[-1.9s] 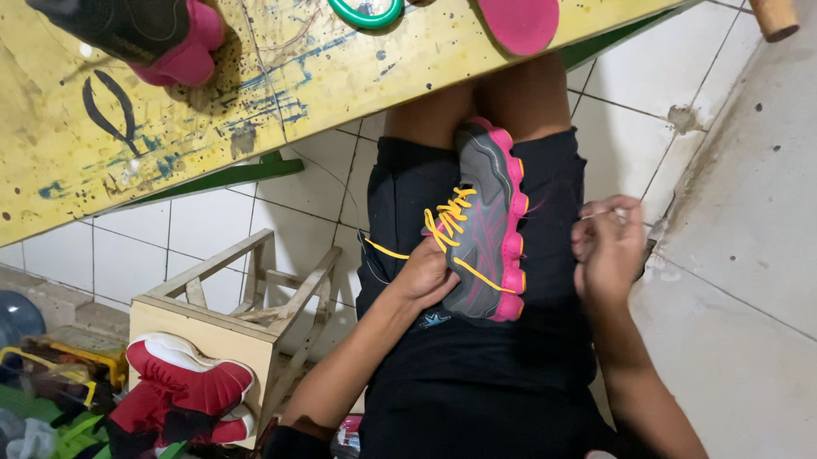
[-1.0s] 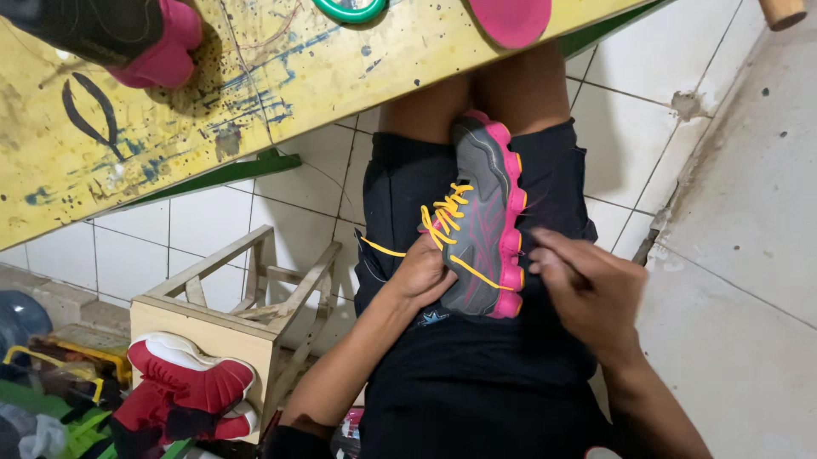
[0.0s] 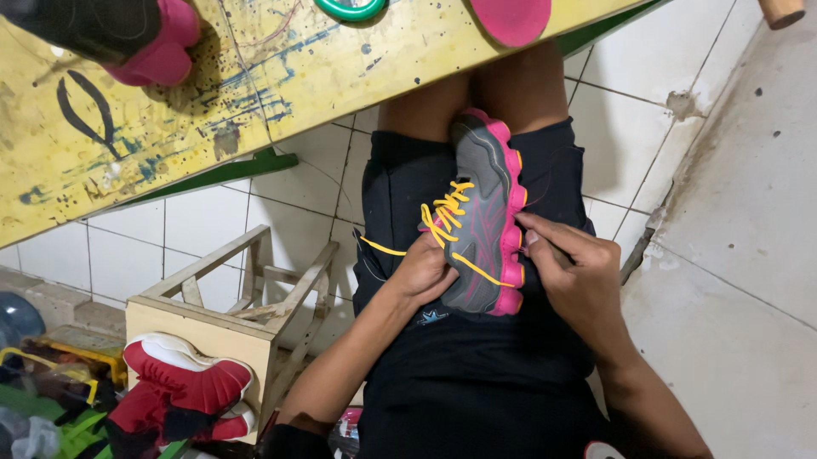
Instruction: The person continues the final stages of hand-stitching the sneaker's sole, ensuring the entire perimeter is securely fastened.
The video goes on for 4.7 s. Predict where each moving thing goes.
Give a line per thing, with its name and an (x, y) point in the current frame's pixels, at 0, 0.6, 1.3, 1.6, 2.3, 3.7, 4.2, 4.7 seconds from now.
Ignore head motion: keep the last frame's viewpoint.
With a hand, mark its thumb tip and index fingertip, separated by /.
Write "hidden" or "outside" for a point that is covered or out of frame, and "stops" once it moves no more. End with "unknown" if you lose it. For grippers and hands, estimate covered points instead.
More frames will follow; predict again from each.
stitching awl: (553, 250) (547, 234) (528, 220) (532, 221) hidden (569, 237) (558, 257) (553, 254)
thin pink stitching thread: (539, 198) (539, 198) (539, 198) hidden hidden (544, 225) (537, 226) (531, 232)
left hand: (472, 241)/(480, 225) (470, 233)/(479, 222) (459, 218)/(465, 215) (462, 233)/(468, 234) (446, 232)/(465, 216) unknown
right hand: (535, 230)/(520, 216) (543, 227)/(528, 233) (514, 218)/(526, 220) (519, 222)/(530, 221) (533, 213)/(523, 224) (586, 222)/(575, 227) (575, 226)/(571, 232) (552, 234)/(545, 239)

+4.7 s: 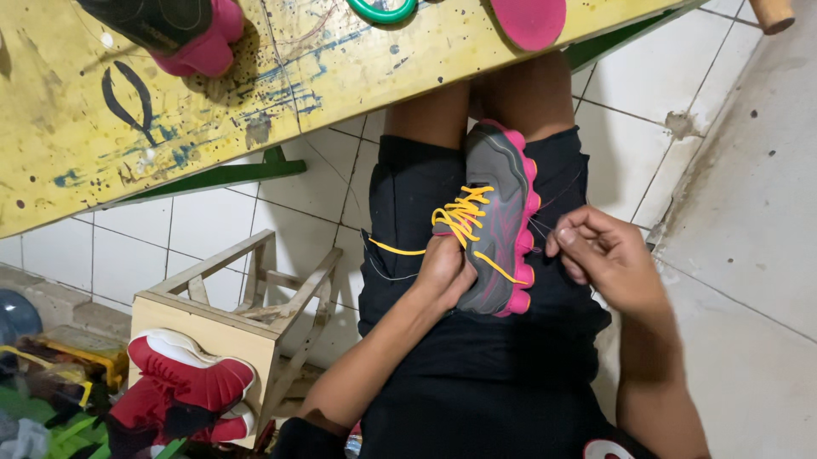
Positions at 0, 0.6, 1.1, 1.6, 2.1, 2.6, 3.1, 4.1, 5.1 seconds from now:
stitching awl: (562, 250) (554, 236) (573, 240) (576, 229) (554, 254) (547, 238) (546, 234) (611, 214) (565, 241)
thin pink stitching thread: (544, 223) (546, 218) (548, 213) (546, 214) (561, 209) (576, 205) (579, 203) (555, 210) (573, 191)
right hand: (561, 230)/(554, 235) (538, 210)/(534, 201) (566, 242)/(555, 257) (561, 229)/(571, 183) (510, 244)/(539, 258) (514, 237)/(534, 224) (511, 238)/(537, 234) (620, 215)/(625, 180) (540, 226)/(526, 214)

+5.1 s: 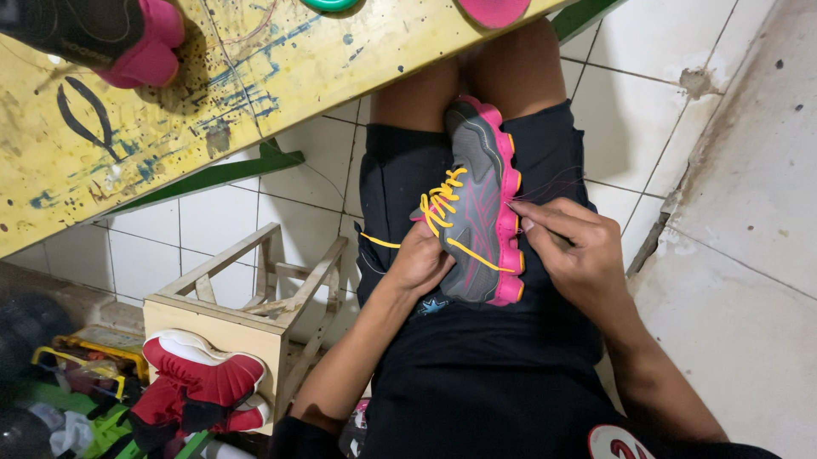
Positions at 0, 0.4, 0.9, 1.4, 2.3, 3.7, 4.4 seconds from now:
stitching awl: (551, 232) (552, 231) (542, 212) (524, 205) (537, 207) (583, 200) (581, 251)
thin pink stitching thread: (559, 179) (559, 179) hidden hidden hidden (551, 197) (554, 200)
left hand: (468, 227)/(473, 208) (466, 225)/(473, 209) (463, 218)/(469, 206) (463, 211)/(467, 202) (454, 217)/(463, 207) (466, 226)/(473, 215) (462, 221)/(470, 206)
right hand: (525, 217)/(509, 205) (527, 216)/(510, 205) (525, 207)/(515, 203) (506, 208)/(521, 205) (525, 207)/(525, 216) (589, 196)/(582, 189) (557, 234)/(571, 169)

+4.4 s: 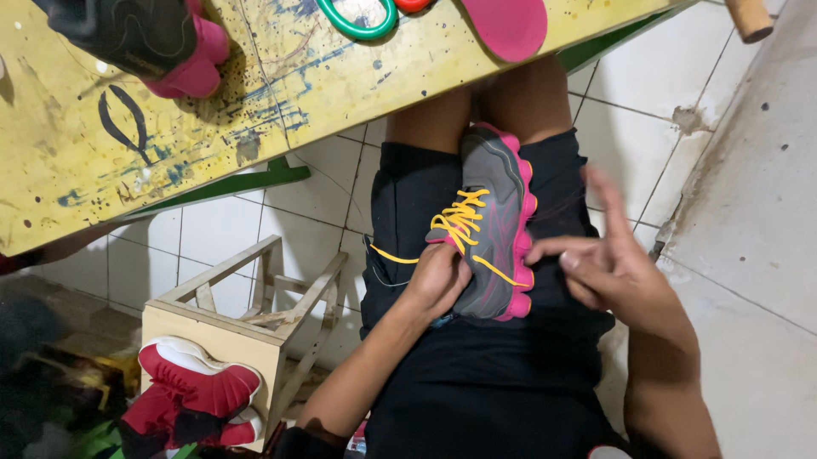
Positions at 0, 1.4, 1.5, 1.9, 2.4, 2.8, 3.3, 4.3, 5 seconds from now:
stitching awl: (587, 268) (691, 277) (729, 261) (546, 238) (548, 261) hidden hidden (600, 247) (563, 256)
thin pink stitching thread: (562, 219) (594, 213) (615, 208) (536, 230) (577, 218) (583, 211) (582, 207) (561, 235) (573, 215)
left hand: (470, 237)/(479, 223) (461, 239)/(478, 217) (461, 239)/(474, 217) (466, 246)/(476, 244) (468, 262)/(477, 281) (488, 252)/(495, 260) (493, 249)/(500, 249) (478, 252)/(487, 233) (473, 248)/(477, 227)
right hand: (564, 251)/(578, 191) (710, 217)/(692, 229) (803, 195)/(780, 200) (514, 256)/(551, 239) (511, 255)/(547, 271) (519, 251)/(537, 224) (514, 251)/(536, 244) (614, 198)/(634, 189) (539, 244)/(525, 233)

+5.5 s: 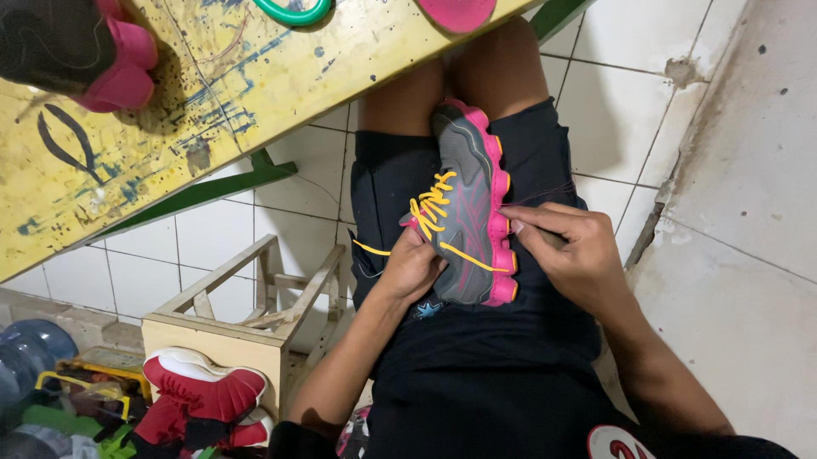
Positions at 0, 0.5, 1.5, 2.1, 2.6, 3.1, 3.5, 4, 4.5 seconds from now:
gray and pink sneaker with yellow laces: (471, 207) (473, 204) (473, 204) (475, 210) (476, 209) (479, 204) (481, 203) (482, 200) (488, 203)
stitching awl: (541, 232) (540, 227) (517, 213) (521, 215) (517, 223) (525, 226) (532, 229) (541, 233) (554, 236)
thin pink stitching thread: (551, 191) (551, 191) hidden hidden hidden hidden hidden (530, 203) (524, 225)
left hand: (458, 234)/(461, 210) (464, 236)/(466, 213) (468, 233)/(469, 205) (472, 238)/(471, 205) (441, 225)/(455, 209) (464, 216)/(474, 206) (461, 232)/(467, 226) (459, 234)/(468, 229) (421, 227)/(433, 223)
right hand: (517, 220)/(499, 211) (514, 218)/(498, 211) (496, 220)/(504, 212) (503, 224)/(513, 220) (518, 210)/(515, 218) (512, 214)/(508, 216) (506, 216)/(515, 222) (560, 202)/(553, 205) (539, 229)/(532, 234)

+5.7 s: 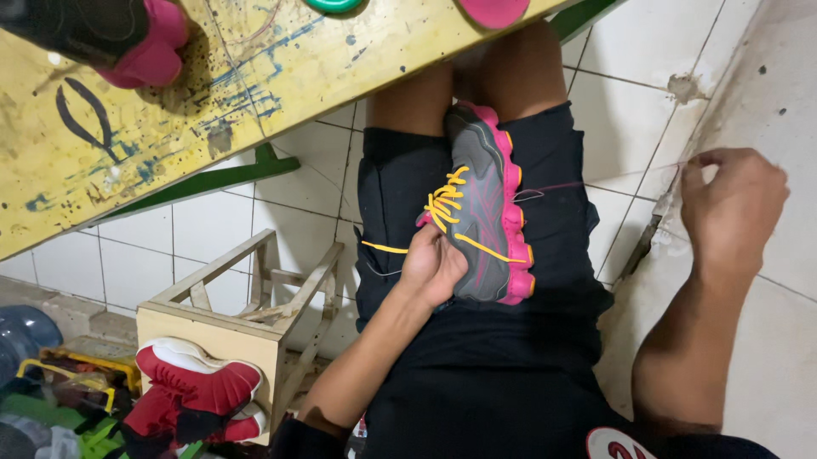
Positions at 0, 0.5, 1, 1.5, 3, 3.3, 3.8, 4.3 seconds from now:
thin pink stitching thread: (594, 180) (578, 189) (580, 187) (560, 183) (561, 162) stops
left hand: (450, 216)/(469, 201) (455, 218)/(471, 215) (460, 231)/(473, 231) (471, 231)/(484, 222) (466, 227)/(477, 216) stops
right hand: (688, 166)/(693, 150) (495, 235)/(532, 235) (502, 243)/(509, 225) (500, 233)/(518, 222) (527, 226)/(518, 217) (528, 221)/(518, 217) (533, 221)/(516, 213) (532, 222)/(513, 211)

